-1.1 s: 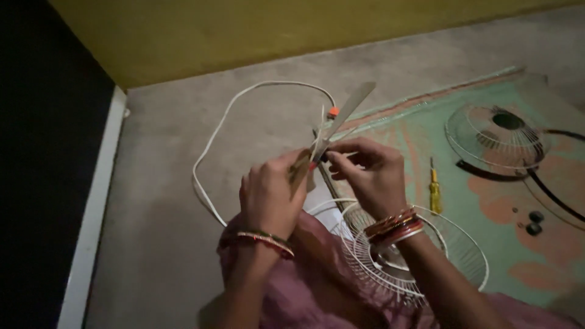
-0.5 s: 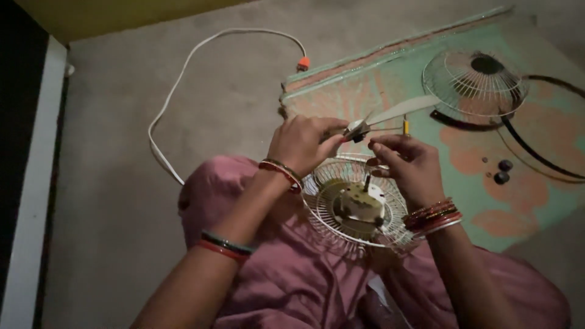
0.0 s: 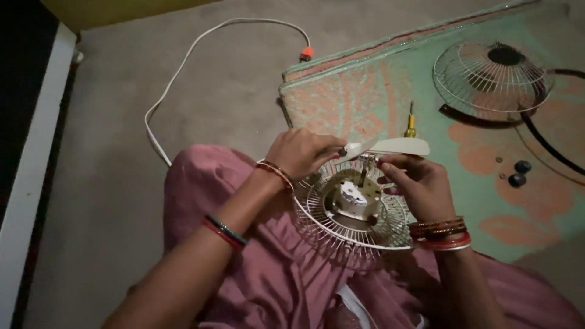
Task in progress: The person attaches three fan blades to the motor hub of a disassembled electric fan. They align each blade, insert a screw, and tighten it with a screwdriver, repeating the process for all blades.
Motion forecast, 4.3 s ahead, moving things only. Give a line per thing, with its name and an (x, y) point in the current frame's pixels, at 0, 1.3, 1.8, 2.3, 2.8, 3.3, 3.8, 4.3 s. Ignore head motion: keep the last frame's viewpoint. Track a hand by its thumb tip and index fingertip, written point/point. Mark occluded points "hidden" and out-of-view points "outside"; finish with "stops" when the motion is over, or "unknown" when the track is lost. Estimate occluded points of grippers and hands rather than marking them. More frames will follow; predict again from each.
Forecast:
white three-blade fan propeller: (353, 150) (361, 154) (350, 141) (347, 126) (343, 122) stops
fan motor body with white rear wire guard: (355, 200) (363, 202) (358, 187) (352, 167) (347, 159) (346, 155) (344, 150) (343, 149)
left hand: (339, 154)/(343, 143) (346, 160)/(351, 148) (332, 150)/(338, 137) (332, 135)/(337, 122) (329, 129)/(336, 115) (328, 131)/(336, 115) (327, 131)/(334, 118) (324, 133)/(333, 117)
right hand: (387, 167)/(384, 162) (423, 185)/(416, 181) (415, 151)/(410, 149) (401, 107)/(398, 107) (388, 81)/(390, 83) (384, 77)/(384, 77) (379, 69)/(380, 71) (377, 67)/(379, 67)

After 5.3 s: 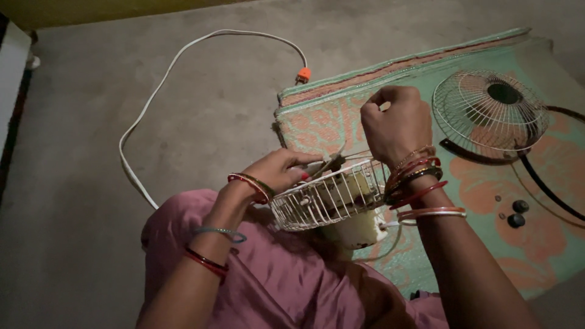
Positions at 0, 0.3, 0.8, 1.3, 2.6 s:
left hand: (302, 175)/(322, 157) (301, 178)/(324, 158) (301, 178)/(318, 163) (289, 166)/(293, 148) (323, 169)/(318, 164)
right hand: (372, 107)/(374, 106) (369, 107)/(371, 105) (367, 106)/(368, 104) (364, 104)/(366, 101) (427, 106)/(415, 106)

